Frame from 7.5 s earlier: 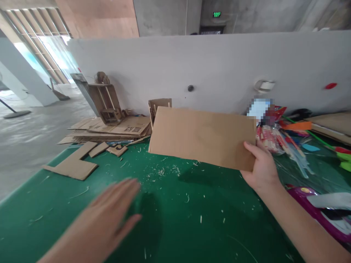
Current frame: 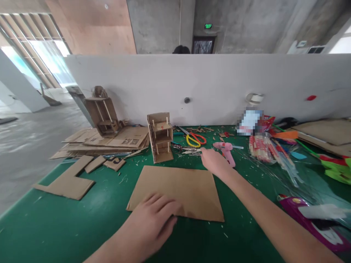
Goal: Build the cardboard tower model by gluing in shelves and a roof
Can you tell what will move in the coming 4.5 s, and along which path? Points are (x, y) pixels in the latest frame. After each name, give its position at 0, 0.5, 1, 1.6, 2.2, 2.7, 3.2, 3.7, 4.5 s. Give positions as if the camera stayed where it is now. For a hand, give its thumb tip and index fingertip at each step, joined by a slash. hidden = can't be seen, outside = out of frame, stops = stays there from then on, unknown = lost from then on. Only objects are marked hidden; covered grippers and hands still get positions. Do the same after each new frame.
large rectangular cardboard sheet: (177, 191) (177, 191) (177, 191) (178, 195) (179, 220) (187, 229) (186, 213) (181, 216) (175, 214)
white marker pen: (191, 149) (191, 149) (191, 149) (210, 149) (200, 175) (202, 171) (204, 170) (203, 173) (192, 185)
small cardboard piece with black print: (115, 164) (115, 164) (115, 164) (115, 164) (115, 164) (115, 164) (115, 164) (115, 164) (122, 169)
right hand: (205, 157)/(202, 156) (204, 152)/(199, 151) (208, 153)/(203, 151) (213, 155)/(208, 148) (202, 166)/(209, 173) (210, 164)/(201, 169) (209, 164)/(201, 168) (198, 172)/(195, 166) (189, 192)/(182, 183)

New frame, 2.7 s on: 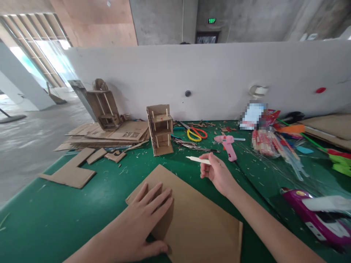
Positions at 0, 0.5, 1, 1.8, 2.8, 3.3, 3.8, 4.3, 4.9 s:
large rectangular cardboard sheet: (184, 216) (184, 201) (178, 205) (173, 203) (173, 203) (173, 203) (162, 211) (161, 217) (161, 217)
white marker pen: (200, 160) (202, 159) (202, 162) (189, 174) (190, 169) (189, 170) (189, 179) (193, 169) (193, 171)
small cardboard piece with black print: (116, 156) (116, 156) (116, 156) (121, 159) (149, 150) (150, 150) (166, 175) (165, 184) (170, 188)
left hand: (166, 253)/(176, 199) (161, 192)/(176, 185) (147, 179)/(155, 177) (122, 165)/(121, 151) (154, 158)/(150, 139) (156, 156)/(152, 138) (167, 185)/(168, 164) (172, 195)/(169, 178) (158, 189)/(173, 187)
right hand: (209, 153)/(200, 159) (208, 154)/(200, 158) (197, 161)/(193, 157) (186, 180)/(180, 173) (186, 179)/(180, 170) (185, 181)/(179, 171) (184, 184)/(178, 182) (191, 171)/(184, 164) (189, 173)/(183, 169)

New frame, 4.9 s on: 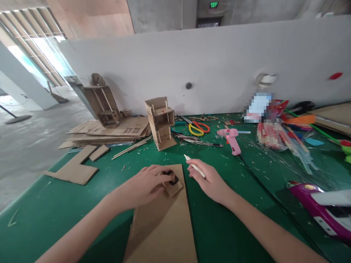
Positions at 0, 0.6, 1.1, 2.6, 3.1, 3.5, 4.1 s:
white marker pen: (195, 167) (193, 167) (187, 164) (182, 151) (165, 158) (164, 161) (161, 161)
small cardboard piece with black print: (172, 183) (174, 174) (174, 171) (173, 172) (166, 176) stops
left hand: (160, 185)/(175, 183) (175, 190)/(170, 169) (166, 178)/(170, 170) (178, 188)/(172, 179) (206, 201)/(180, 173) (208, 201)/(179, 175) (205, 199)/(178, 175)
right hand: (191, 168)/(185, 164) (189, 170)/(182, 167) (183, 177)/(179, 163) (173, 147)/(175, 154) (156, 158)/(161, 166) (155, 161)/(165, 167) (154, 163)/(164, 168)

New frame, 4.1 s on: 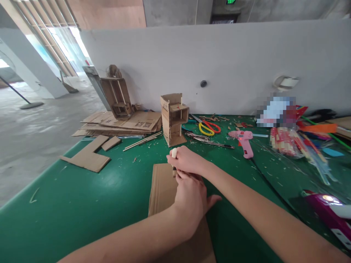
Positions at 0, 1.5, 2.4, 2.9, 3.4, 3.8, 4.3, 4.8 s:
white marker pen: (174, 156) (202, 161) (192, 159) (192, 161) (194, 165) (193, 164) (194, 166) (194, 167)
small cardboard piece with black print: (179, 172) (174, 167) stops
left hand: (216, 198)/(189, 172) (173, 171)/(176, 165) unknown
right hand: (167, 158)/(177, 164) (191, 157)/(189, 157) (184, 158)/(187, 160) (185, 160)/(187, 163) (187, 166)/(190, 168) (186, 166)/(188, 167) (187, 167)/(189, 169) (188, 169)/(189, 170)

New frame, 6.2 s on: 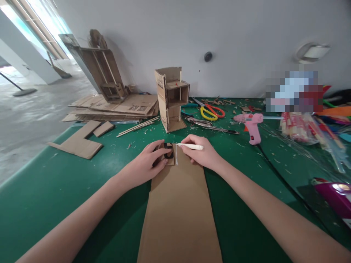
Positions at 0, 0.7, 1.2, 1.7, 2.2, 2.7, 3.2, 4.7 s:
white marker pen: (190, 146) (193, 150) (195, 150) (203, 138) (206, 138) (197, 148) (192, 153) (207, 141)
small cardboard piece with black print: (167, 154) (168, 155) (168, 155) (176, 179) (190, 175) (191, 172) (191, 172) (182, 178)
left hand: (167, 160)/(172, 151) (167, 160)/(171, 152) (168, 162)/(171, 152) (171, 184)/(178, 173) (181, 188)/(190, 176) (184, 188)/(191, 176) (188, 188)/(192, 174) (177, 184)/(177, 178)
right hand: (181, 147)/(183, 147) (183, 153)/(185, 154) (186, 153)/(188, 154) (194, 134)/(193, 137) (196, 132)/(194, 137) (181, 148)/(188, 154) (178, 155)/(186, 161) (202, 154)/(198, 133)

